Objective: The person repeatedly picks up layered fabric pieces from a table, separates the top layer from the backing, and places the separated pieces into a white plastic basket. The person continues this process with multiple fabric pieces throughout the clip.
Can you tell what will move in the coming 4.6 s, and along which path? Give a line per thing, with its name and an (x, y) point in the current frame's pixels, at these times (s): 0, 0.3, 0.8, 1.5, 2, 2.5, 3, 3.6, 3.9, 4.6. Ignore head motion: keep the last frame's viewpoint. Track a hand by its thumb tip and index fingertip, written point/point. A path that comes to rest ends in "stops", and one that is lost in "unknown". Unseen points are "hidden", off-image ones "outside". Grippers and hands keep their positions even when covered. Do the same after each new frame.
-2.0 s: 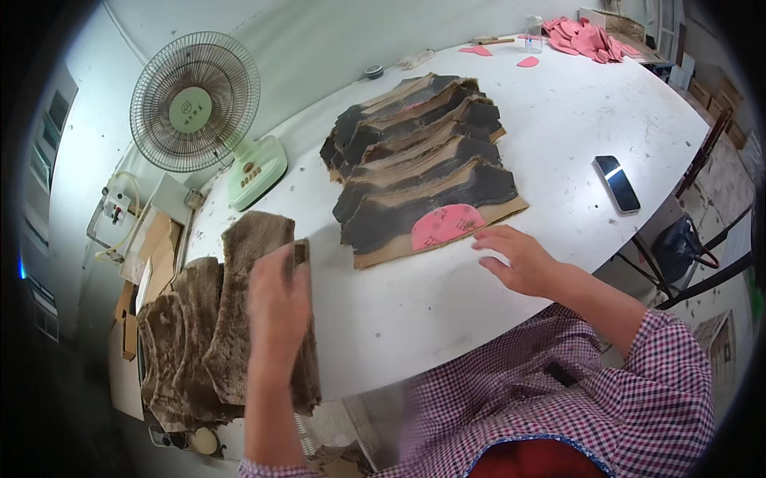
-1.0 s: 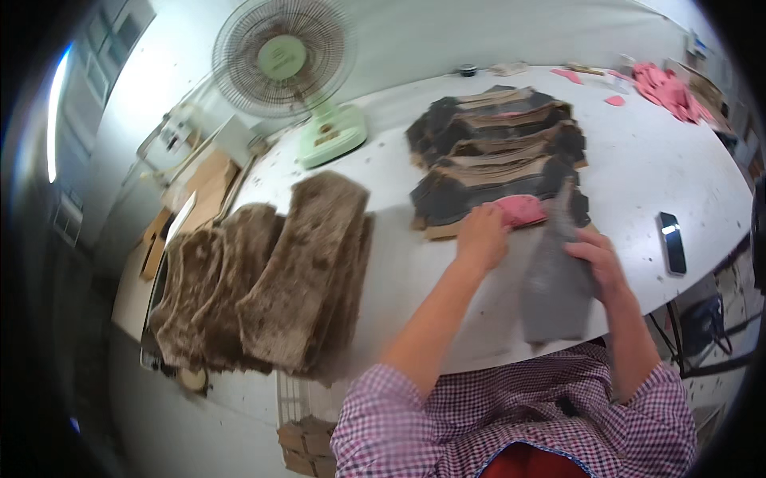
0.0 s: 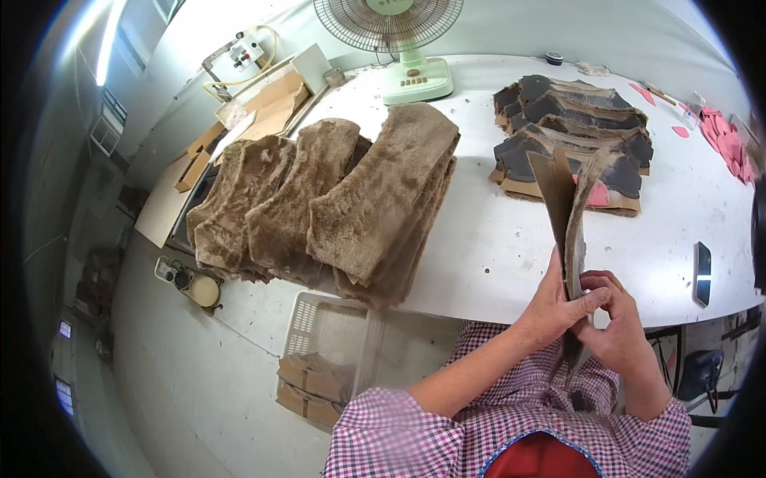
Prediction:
tan fur-lined shoe upper piece: (572, 245) (571, 268) (554, 302) (572, 285) (576, 293) (584, 290) (573, 290) (584, 291) (570, 304) (571, 326)
left hand: (604, 291)/(583, 244) (537, 293)/(549, 287) (521, 321)/(543, 290) (541, 322)/(561, 297) (538, 330)/(566, 305) (537, 301)/(551, 283) (546, 340)/(550, 315) (548, 340)/(555, 305) (498, 270)/(519, 249) (507, 299)/(535, 278)
right hand: (579, 321)/(581, 286) (624, 291)/(614, 274) (599, 286)/(593, 285) (600, 319)/(610, 306) (606, 332)/(606, 322) (615, 307)/(616, 305) (612, 306)/(612, 309) (616, 313)/(618, 311) (599, 336)/(604, 333) (614, 285)/(585, 271)

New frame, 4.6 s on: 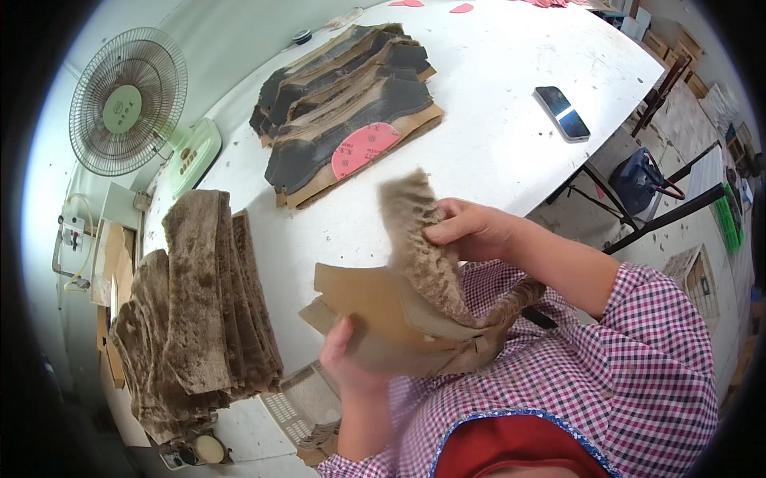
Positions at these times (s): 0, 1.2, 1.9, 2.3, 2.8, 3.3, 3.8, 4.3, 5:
tan fur-lined shoe upper piece: (413, 305) (390, 314) (397, 314) (403, 318) (388, 260) (401, 278) (396, 284) (377, 282) (357, 270)
left hand: (336, 324)/(351, 281) (323, 335)/(341, 286) (351, 328)/(368, 290) (371, 329)/(386, 286) (374, 340)/(386, 281) (450, 340)/(439, 303) (401, 354)/(387, 290) (398, 337)/(381, 283) (394, 340)/(379, 282)
right hand: (430, 230)/(396, 235) (437, 317)/(440, 300) (429, 310)/(435, 292) (430, 308)/(443, 293) (433, 196)/(436, 220) (436, 157)/(410, 178) (456, 199)/(448, 213) (420, 227)/(422, 231) (456, 303)/(455, 276)

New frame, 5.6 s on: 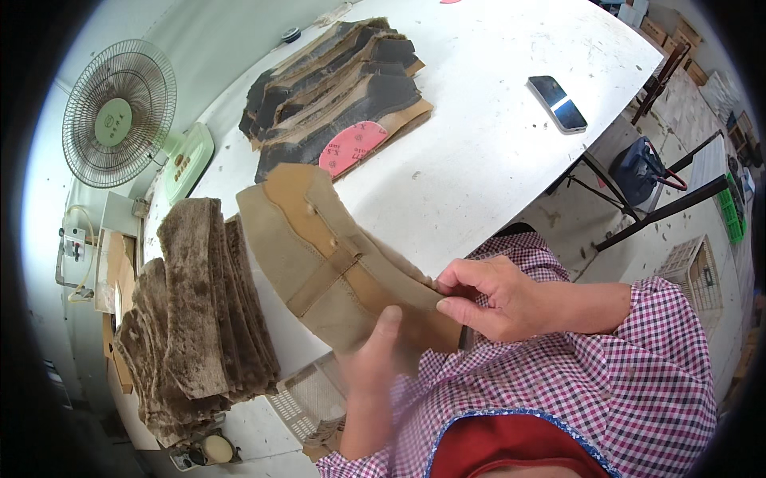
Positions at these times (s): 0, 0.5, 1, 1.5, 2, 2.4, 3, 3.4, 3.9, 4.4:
tan fur-lined shoe upper piece: (347, 272) (339, 260) (333, 249) (361, 237) (390, 238) (344, 142) (438, 229) (446, 214) (436, 224) (447, 224)
left hand: (395, 311)/(359, 276) (413, 312)/(372, 282) (430, 312)/(390, 283) (463, 314)/(439, 287) (474, 316)/(457, 300) (343, 304)/(335, 290) (414, 291)/(417, 271) (407, 289)/(412, 272) (413, 298)/(415, 288) (365, 316)/(368, 303)
right hand: (445, 310)/(447, 296) (439, 303)/(446, 290) (431, 296)/(440, 285) (442, 273)/(441, 266) (432, 153)/(419, 158) (463, 91)/(441, 110) (450, 253)/(419, 208) (404, 256)/(368, 230) (421, 269)/(377, 259) (415, 278)/(378, 264)

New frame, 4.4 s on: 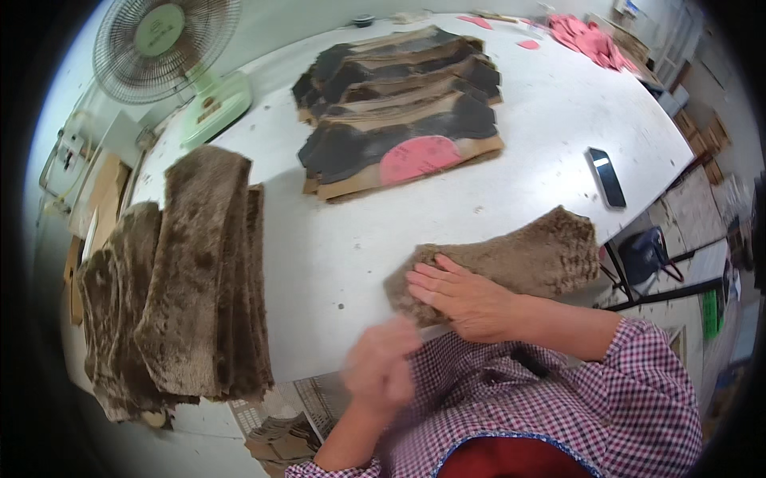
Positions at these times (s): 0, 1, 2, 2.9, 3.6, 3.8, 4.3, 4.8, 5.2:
tan fur-lined shoe upper piece: (497, 265) (501, 275) (486, 264) (504, 266) (491, 266) (484, 265) (484, 278) (204, 265) (210, 275)
left hand: (410, 344)/(416, 330) (451, 273)/(436, 237) (434, 283)/(418, 239) (525, 269)/(539, 250) (461, 311)/(466, 276) (460, 304)/(459, 271) (493, 247)/(471, 242) (179, 264)/(164, 270) (191, 256)/(207, 277)
right hand: (449, 310)/(415, 286) (559, 253)/(564, 239) (528, 226)/(528, 217) (552, 266)/(550, 238) (503, 308)/(510, 257) (527, 285)/(532, 243) (548, 267)/(553, 227) (510, 281)/(505, 268) (286, 261)/(302, 273)

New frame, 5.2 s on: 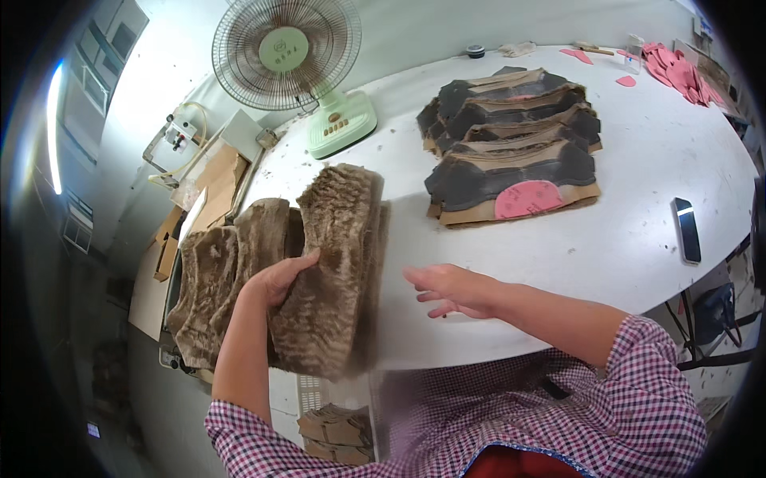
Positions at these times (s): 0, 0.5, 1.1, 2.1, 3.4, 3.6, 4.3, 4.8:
tan fur-lined shoe upper piece: (333, 269) (390, 263) (344, 250) (353, 260) hidden hidden hidden hidden
stack of brown fur-lined pieces: (340, 275) (377, 262) (312, 254) (304, 271) (334, 222) (354, 233) stops
left hand: (320, 251)/(328, 270) (364, 249)/(384, 262) (303, 247)/(305, 249) (277, 262)/(305, 275) (309, 266)/(299, 270) (320, 283)/(305, 285) (312, 282)/(306, 284) (314, 290)/(313, 293)
right hand: (411, 272)/(417, 283) (400, 249)/(406, 272) (353, 242)/(350, 264) (334, 249)/(336, 265) (375, 199)/(419, 164) (405, 216)/(445, 159) (324, 285)/(321, 237) (330, 279)/(328, 229)

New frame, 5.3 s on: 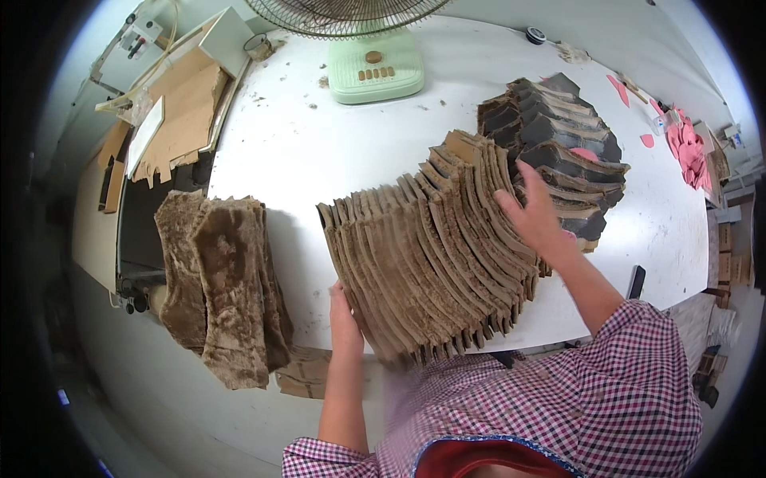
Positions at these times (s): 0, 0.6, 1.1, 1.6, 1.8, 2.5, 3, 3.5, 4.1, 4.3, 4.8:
stack of brown fur-lined pieces: (429, 257) (443, 261) (192, 445) (281, 416) (290, 372) (299, 337) (298, 342) (303, 340) (301, 339) (301, 339) (308, 338)
left hand: (337, 287)/(349, 275) (392, 289)/(385, 269) outside (278, 447)/(275, 443) (285, 400)/(270, 404) (308, 345)/(300, 357) (315, 347)/(308, 356) (322, 359)/(317, 362) (345, 410)/(346, 409) (348, 399)/(349, 397) (319, 383)/(302, 392)
right hand: (494, 203)/(515, 167) (476, 251)/(478, 223) (218, 443)/(182, 378) (276, 380)/(284, 381) (291, 343)/(301, 347) (289, 321)/(301, 327) (294, 343)/(294, 328) (301, 340)/(305, 325) (284, 318)/(297, 319) (290, 303)/(302, 308) (293, 304)/(300, 312)

